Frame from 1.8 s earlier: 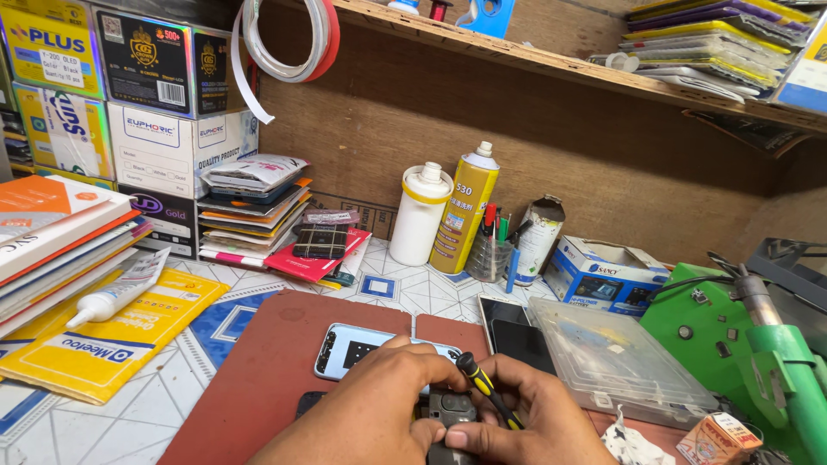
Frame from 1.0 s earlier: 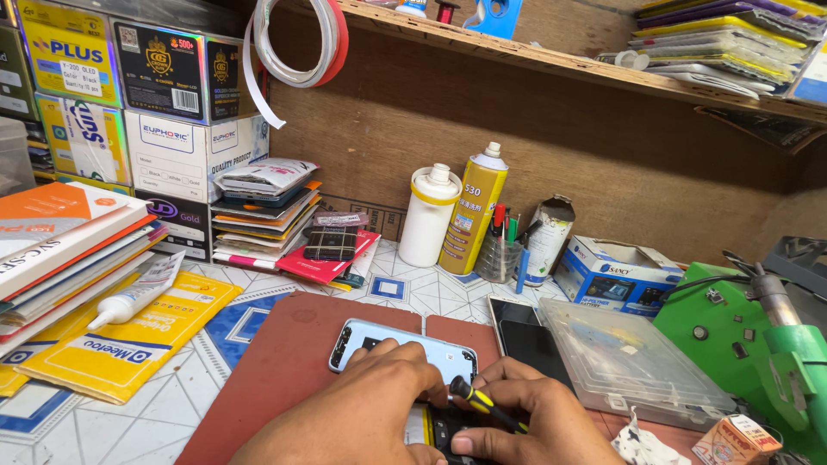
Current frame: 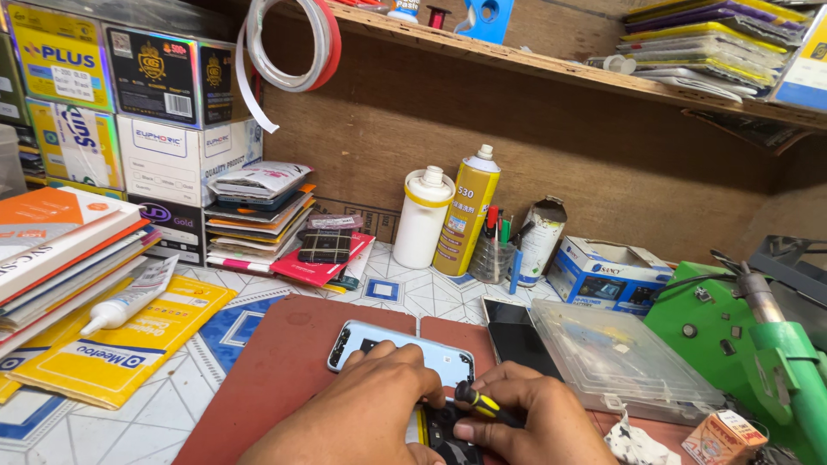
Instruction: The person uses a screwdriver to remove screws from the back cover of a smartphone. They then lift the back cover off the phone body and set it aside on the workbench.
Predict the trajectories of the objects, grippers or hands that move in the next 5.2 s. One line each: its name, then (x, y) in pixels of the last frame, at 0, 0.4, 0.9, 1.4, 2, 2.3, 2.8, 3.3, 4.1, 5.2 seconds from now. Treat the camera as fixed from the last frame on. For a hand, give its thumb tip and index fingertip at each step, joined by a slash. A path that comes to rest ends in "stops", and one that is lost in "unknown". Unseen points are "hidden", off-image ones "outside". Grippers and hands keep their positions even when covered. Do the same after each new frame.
black and yellow screwdriver: (487, 404) (497, 398) (489, 409) (545, 341) (485, 358) (477, 363) (486, 359) (518, 349) (528, 355) (492, 363)
opened black smartphone body: (429, 431) (432, 434) (437, 432) (391, 433) (391, 433) (391, 433) (391, 433) (391, 433) (391, 433) (416, 422)
light blue phone back cover: (403, 349) (403, 349) (403, 349) (406, 366) (416, 366) (416, 364) (435, 363) stops
left hand: outside/(435, 405) outside/(452, 407) outside/(446, 411) (350, 367)/(369, 357) (362, 377)/(380, 377) (366, 367)/(383, 367) (401, 399)/(391, 381) (423, 377)/(420, 373) (428, 370)/(416, 377) (439, 460)/(429, 412)
right hand: (461, 433)/(467, 403) (496, 424)/(464, 403) (477, 433)/(470, 413) (527, 332)/(508, 338) (486, 350)/(501, 325) (480, 357)/(492, 339) (488, 357)/(503, 335) (523, 348)/(547, 311) (525, 351)/(561, 294) (476, 364)/(496, 299)

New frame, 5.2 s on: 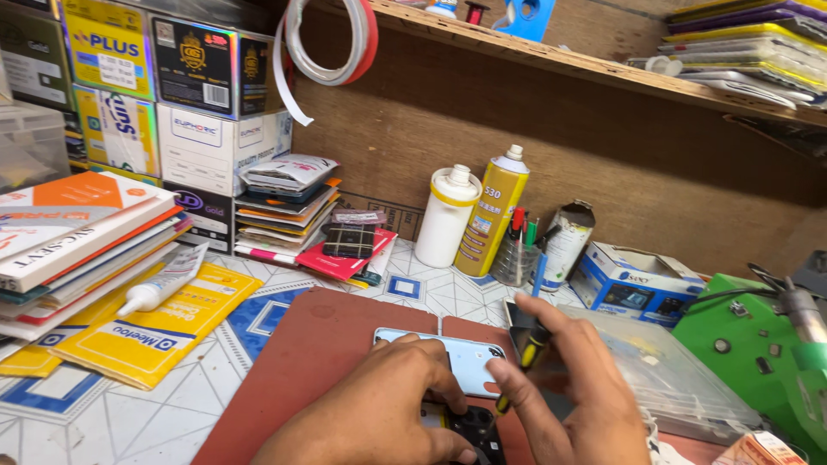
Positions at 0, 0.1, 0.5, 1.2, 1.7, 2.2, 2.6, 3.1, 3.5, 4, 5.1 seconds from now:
black and yellow screwdriver: (519, 368) (523, 367) (516, 376) (522, 374) (532, 377) (519, 381) (526, 380) (521, 377) (546, 380) (529, 373) (525, 381)
opened black smartphone body: (446, 424) (450, 423) (455, 425) (458, 451) (465, 455) (464, 456) (478, 458) (476, 462) (473, 457) outside (457, 461)
left hand: (463, 463)/(452, 413) (464, 461)/(451, 415) (465, 463)/(453, 417) (501, 456)/(461, 406) (503, 440)/(463, 390) (498, 432)/(465, 394) (492, 432)/(466, 398) (501, 425)/(470, 405) (497, 419)/(469, 404) (508, 417)/(476, 399) (479, 390)/(471, 386)
right hand: (502, 368)/(526, 303) (514, 372)/(523, 301) (503, 371)/(509, 305) (521, 367)/(530, 319) (534, 368)/(534, 312) (505, 357)/(523, 316) (510, 360)/(528, 317) (523, 357)/(529, 309) (548, 369)/(545, 310) (521, 368)/(528, 309) (514, 364)/(528, 318)

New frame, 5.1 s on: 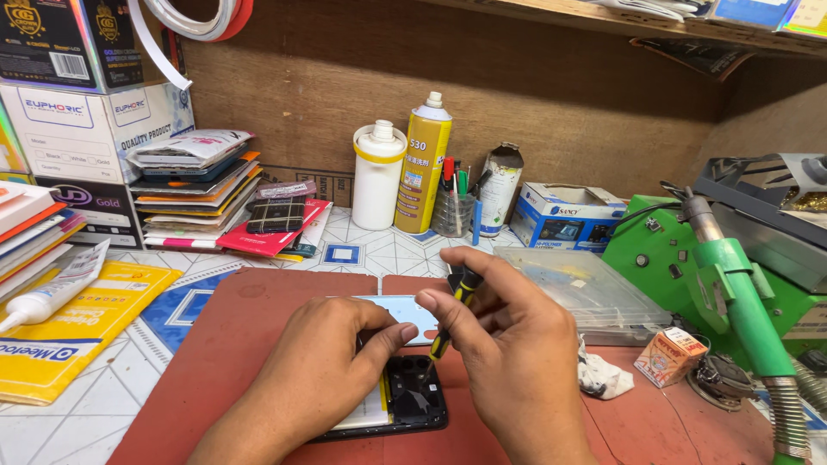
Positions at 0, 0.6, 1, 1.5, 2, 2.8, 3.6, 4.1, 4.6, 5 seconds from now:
opened black smartphone body: (375, 402) (379, 401) (383, 403) (389, 397) (390, 387) (402, 373) (396, 386) stops
left hand: (406, 333)/(402, 332) (405, 332)/(400, 333) (410, 339)/(396, 341) (406, 340)/(397, 341) (407, 344)/(399, 346) (402, 348)/(390, 351) (405, 345)/(393, 349) (406, 345)/(393, 348) stops
right hand: (436, 302)/(448, 256) (438, 298)/(441, 256) (455, 296)/(456, 245) (450, 297)/(458, 259) (445, 297)/(445, 243) (439, 309)/(443, 257) (451, 293)/(450, 248) (444, 297)/(450, 247) (441, 301)/(445, 251) (440, 318)/(451, 248)

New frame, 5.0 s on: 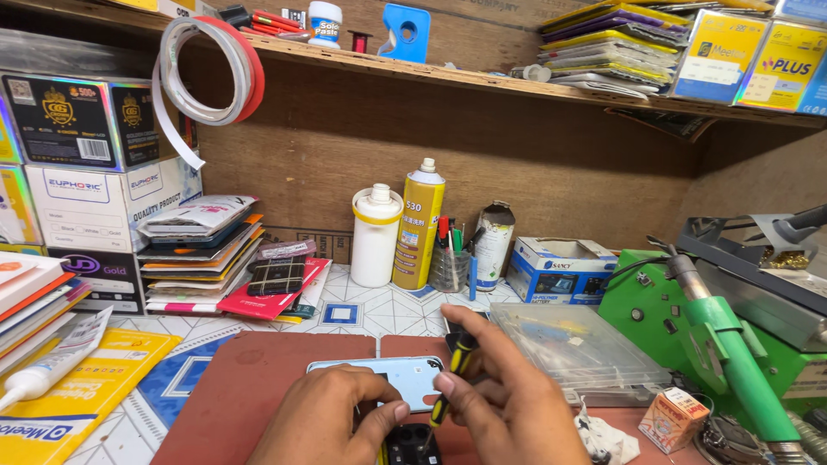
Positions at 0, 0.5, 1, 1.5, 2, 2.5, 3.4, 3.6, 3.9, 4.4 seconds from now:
black and yellow screwdriver: (451, 377) (452, 377) (448, 380) (447, 379) (445, 378) (472, 364) (434, 368) (432, 367) (431, 364) (451, 360)
opened black smartphone body: (394, 448) (385, 450) (387, 444) (386, 454) (383, 461) (369, 459) (349, 461) stops
light blue phone back cover: (390, 381) (390, 381) (390, 381) (390, 381) (390, 381) (390, 381) (377, 388) (376, 390) (388, 386) (388, 386)
left hand: (403, 411)/(401, 408) (403, 418)/(400, 405) (404, 427)/(394, 416) (395, 418)/(397, 407) (396, 416)/(397, 406) (385, 398)/(385, 392) (338, 390)/(347, 368) (349, 398)/(350, 371) (370, 393)/(351, 381) (378, 397)/(374, 380)
right hand: (441, 381)/(449, 310) (446, 392)/(457, 330) (443, 374)/(440, 308) (435, 379)/(443, 324) (447, 366)/(439, 303) (476, 353)/(490, 289) (439, 367)/(451, 355) (445, 365)/(455, 355) (457, 365)/(463, 355) (467, 359)/(479, 322)

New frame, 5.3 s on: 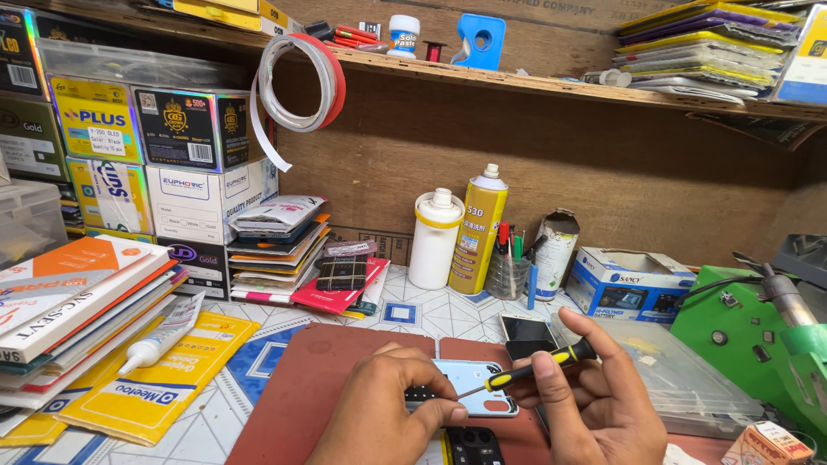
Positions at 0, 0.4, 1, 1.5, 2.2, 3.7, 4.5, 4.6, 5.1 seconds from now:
black and yellow screwdriver: (532, 368) (534, 366) (517, 368) (504, 376) (495, 384) (494, 381) (483, 381) stops
left hand: (458, 416)/(449, 400) (457, 413)/(450, 400) (473, 437)/(447, 419) (436, 344)/(430, 419) (449, 355)/(430, 430) (453, 358)/(438, 429) (436, 351)/(452, 361) (434, 350)/(443, 345) (460, 372)/(463, 318)
right hand: (545, 364)/(570, 316) (548, 360)/(576, 311) (521, 369)/(560, 304) (504, 373)/(529, 310) (493, 377)/(515, 317) (489, 380)/(509, 315) (475, 386)/(481, 322) (462, 383)/(483, 324) (463, 385)/(479, 322)

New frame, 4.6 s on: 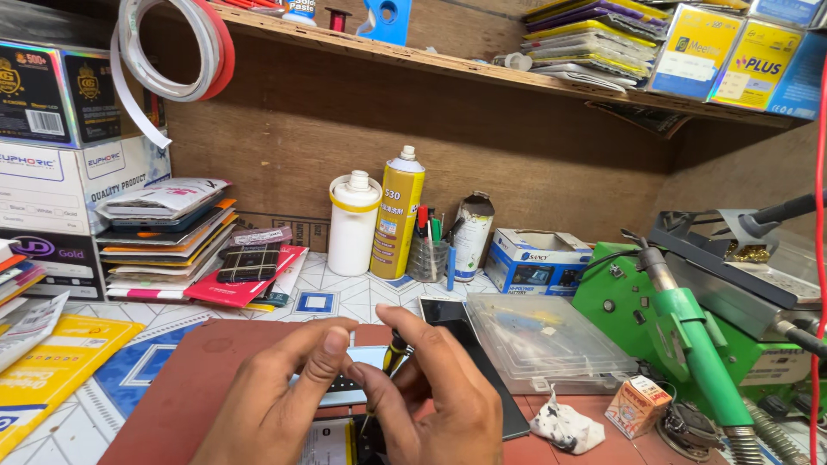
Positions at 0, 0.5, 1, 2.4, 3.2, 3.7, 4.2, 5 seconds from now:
black and yellow screwdriver: (389, 364) (383, 364) (374, 364) (382, 365) (367, 361) (366, 360) (360, 362) (357, 360)
left hand: (333, 338)/(350, 332) (357, 358)/(366, 303) (358, 365)/(370, 355) (344, 343)/(344, 307) (343, 392)/(352, 366) (349, 391)/(351, 369) (360, 391)/(351, 387) (368, 382)/(362, 380)
right hand: (364, 369)/(385, 307) (365, 371)/(382, 305) (377, 367)/(372, 299) (353, 362)/(373, 301) (360, 353)/(368, 302) (348, 358)/(360, 298) (326, 381)/(354, 303) (376, 449)/(528, 246)

